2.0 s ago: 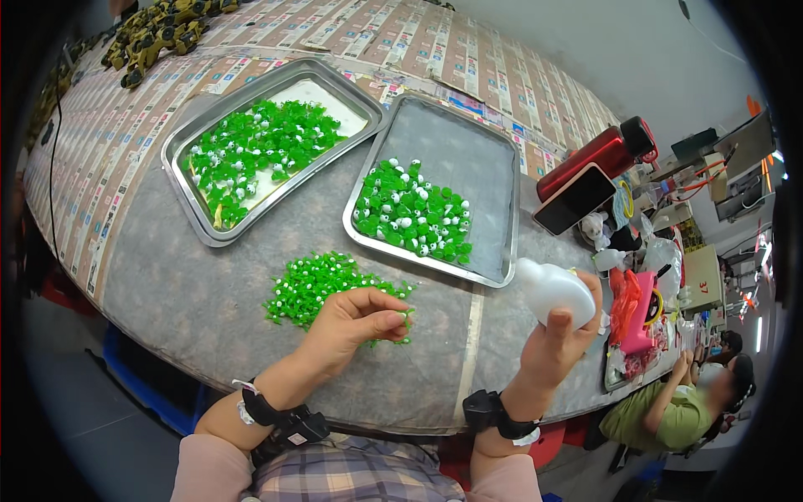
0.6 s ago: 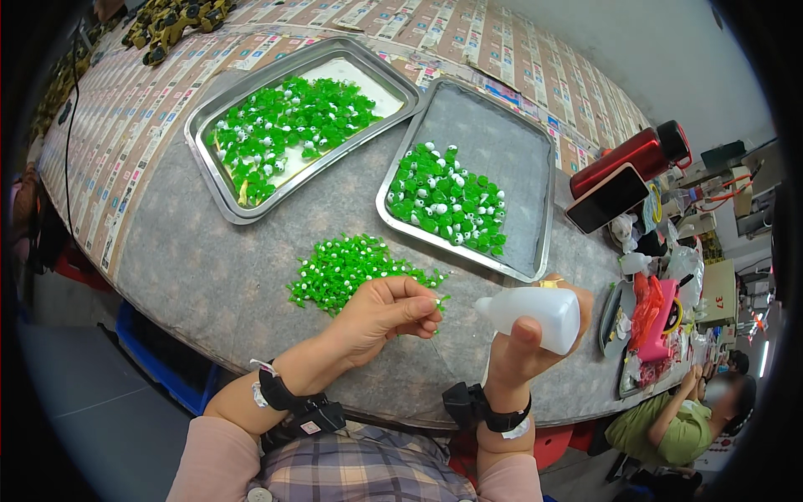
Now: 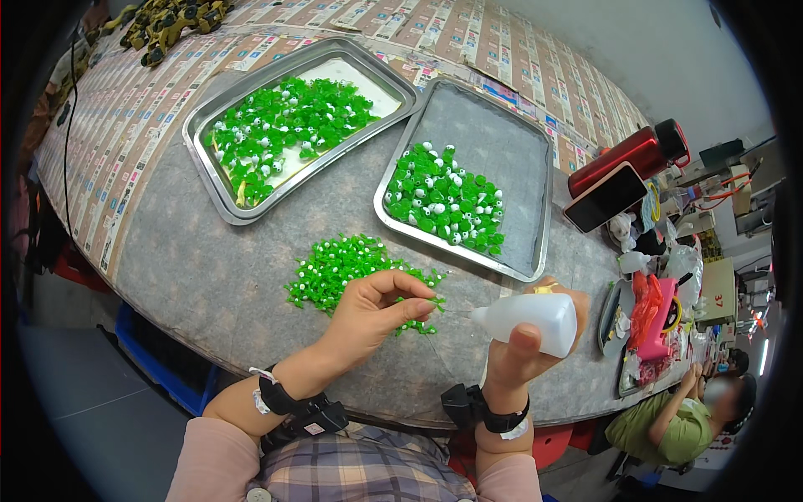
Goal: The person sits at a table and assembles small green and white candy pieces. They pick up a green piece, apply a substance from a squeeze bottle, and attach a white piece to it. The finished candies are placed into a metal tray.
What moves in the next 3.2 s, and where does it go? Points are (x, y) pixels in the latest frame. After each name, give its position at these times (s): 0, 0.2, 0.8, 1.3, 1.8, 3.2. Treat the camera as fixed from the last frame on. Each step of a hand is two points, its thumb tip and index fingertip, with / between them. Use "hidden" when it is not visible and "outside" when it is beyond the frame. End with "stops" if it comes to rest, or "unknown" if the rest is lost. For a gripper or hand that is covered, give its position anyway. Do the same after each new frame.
translucent white squeeze bottle: (531, 321) (545, 322) (573, 297) hidden hidden (579, 298)
round white and green piece: hidden hidden hidden hidden (500, 233) (441, 305)
left hand: (428, 307)/(427, 298) (427, 304)/(427, 295) (420, 299)/(420, 290) (419, 292)/(418, 286) (421, 294)/(422, 288) (426, 311)/(425, 303)
right hand: (513, 336)/(542, 291) (537, 334)/(564, 293) (580, 295)/(601, 284) (503, 240)/(507, 234) (505, 239)/(506, 230) (448, 311)/(440, 289)

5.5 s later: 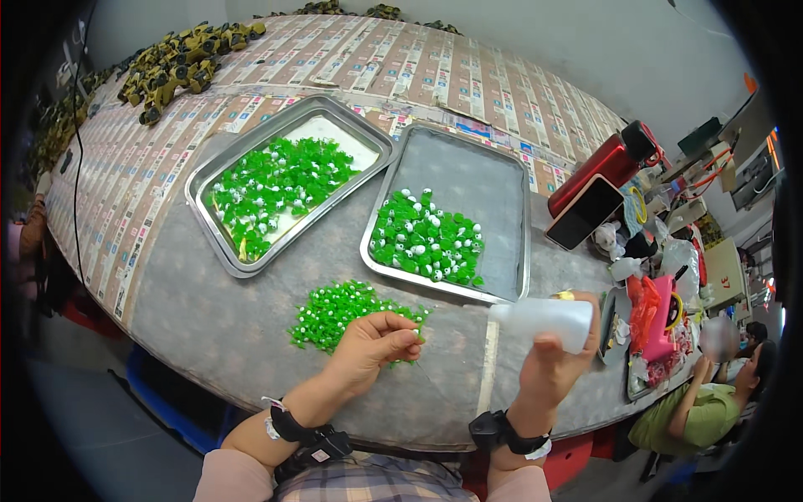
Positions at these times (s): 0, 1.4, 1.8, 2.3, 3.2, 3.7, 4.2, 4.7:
translucent white squeeze bottle: (547, 323) (516, 343) (500, 340) (569, 287) (564, 301) (560, 310) stops
round white and green piece: (477, 281) (477, 281) (477, 281) (477, 281) (490, 271) (425, 329) (432, 330) (431, 336)
right hand: (554, 340)/(563, 299) (491, 355)/(525, 320) (470, 351)/(508, 316) (562, 293)/(575, 278) (484, 279)/(491, 269) (433, 333)/(428, 318) (435, 336)/(435, 319) (435, 336)/(427, 318)

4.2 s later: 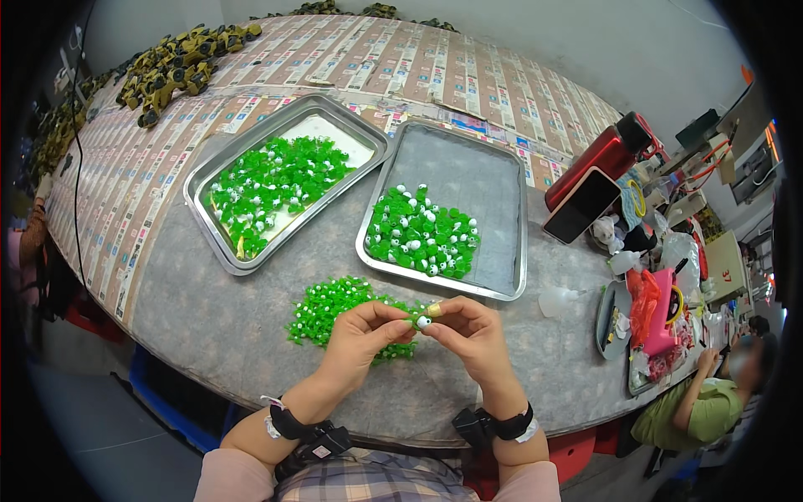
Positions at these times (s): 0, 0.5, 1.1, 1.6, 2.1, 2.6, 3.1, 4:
translucent white squeeze bottle: (557, 302) (557, 302) (557, 302) (557, 302) (557, 302) (575, 282) (542, 315) (484, 340)
small green piece with white tip: hidden hidden (421, 328) (436, 330) (402, 315) (409, 324) (409, 324) (415, 332)
left hand: (403, 323)/(404, 317) (410, 337)/(407, 327) (290, 226)/(305, 218) (419, 343)/(434, 328) (392, 313)/(407, 310) (398, 326)/(409, 313) (402, 321)/(413, 318) (403, 331)/(406, 333)
right hand: (430, 330)/(430, 313) (431, 331)/(422, 312) (428, 334)/(432, 328) (434, 339)/(433, 331) (616, 290)/(626, 281) (564, 289)/(571, 266) (545, 328)/(562, 289) (453, 361)/(496, 313)

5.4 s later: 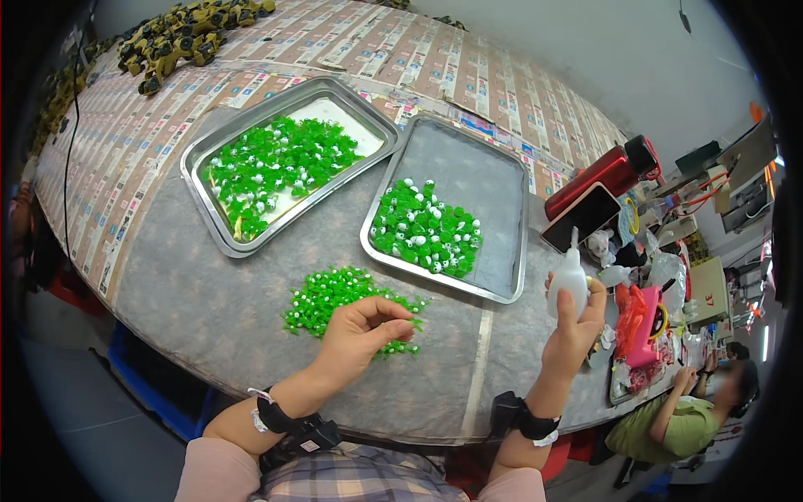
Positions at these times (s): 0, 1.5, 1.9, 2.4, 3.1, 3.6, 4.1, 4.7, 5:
translucent white squeeze bottle: (568, 286) (550, 312) (550, 312) (550, 312) (550, 312) (550, 312) (550, 312) (572, 300) (541, 321)
left hand: (406, 324)/(409, 317) (405, 323)/(409, 317) (402, 317)/(407, 314) (407, 327)/(407, 322) (404, 311)/(402, 308) (365, 264)/(375, 244) (415, 329)/(421, 328) (407, 326)/(414, 320) (408, 325)/(408, 322)
right hand: (564, 289)/(578, 275) (429, 327)/(425, 312) (437, 326)/(436, 309) (429, 329)/(429, 312) (429, 324)/(427, 308) (431, 341)/(436, 333) (465, 329)/(482, 314) (567, 300)/(571, 284) (535, 343)/(559, 304)

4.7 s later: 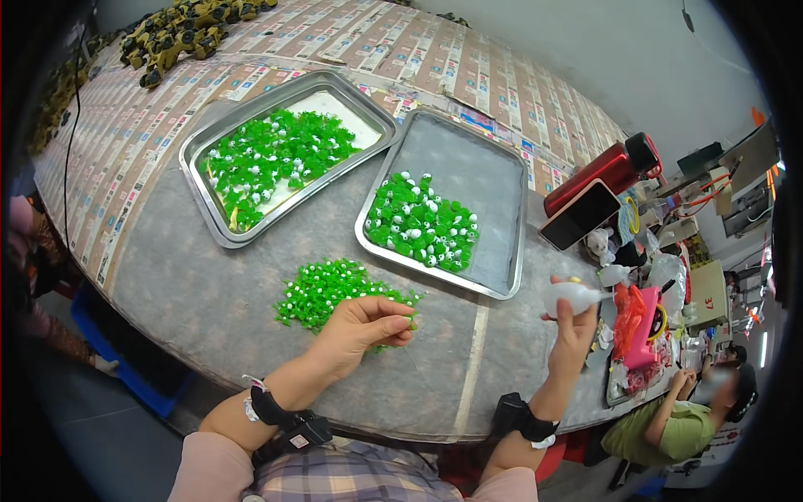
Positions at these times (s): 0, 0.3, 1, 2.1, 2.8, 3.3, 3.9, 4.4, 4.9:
translucent white squeeze bottle: (571, 297) (537, 318) (491, 333) (493, 329) (548, 298) stops
round white and green piece: hidden hidden hidden hidden hidden hidden (470, 259) (425, 309) (428, 310)
right hand: (566, 298)/(570, 282) (530, 340)/(556, 300) (464, 349)/(506, 309) (483, 339)/(511, 309) (566, 293)/(589, 282) (474, 264)/(476, 254) (471, 264)/(475, 252) (426, 320)/(430, 304) (434, 316)/(435, 301)

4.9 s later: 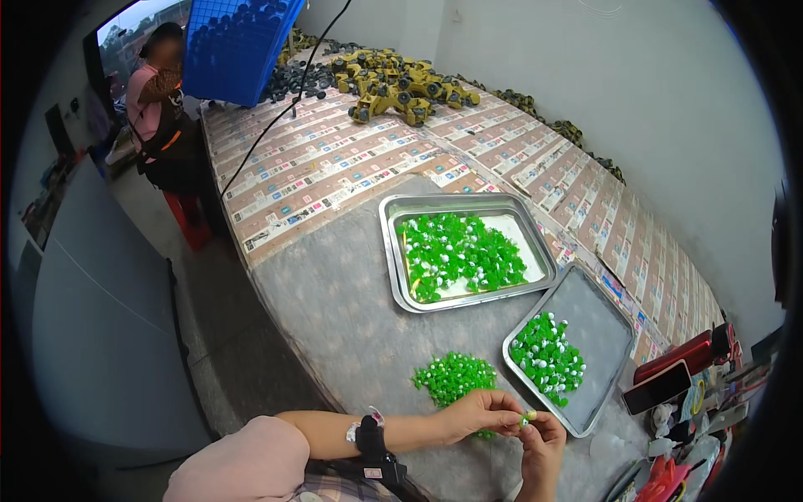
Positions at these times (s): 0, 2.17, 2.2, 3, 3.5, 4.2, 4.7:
left hand: (516, 416)/(519, 416) (505, 416)/(507, 412) (504, 416)/(506, 413) (502, 421)/(501, 419) (497, 336)/(506, 330) (512, 416)/(518, 407) (510, 412)/(519, 409)
right hand: (527, 426)/(532, 416) (515, 427)/(522, 418) (514, 427)/(520, 417) (519, 427)/(519, 410) (521, 419)/(528, 412) (522, 423)/(529, 420) (636, 449)/(650, 447)

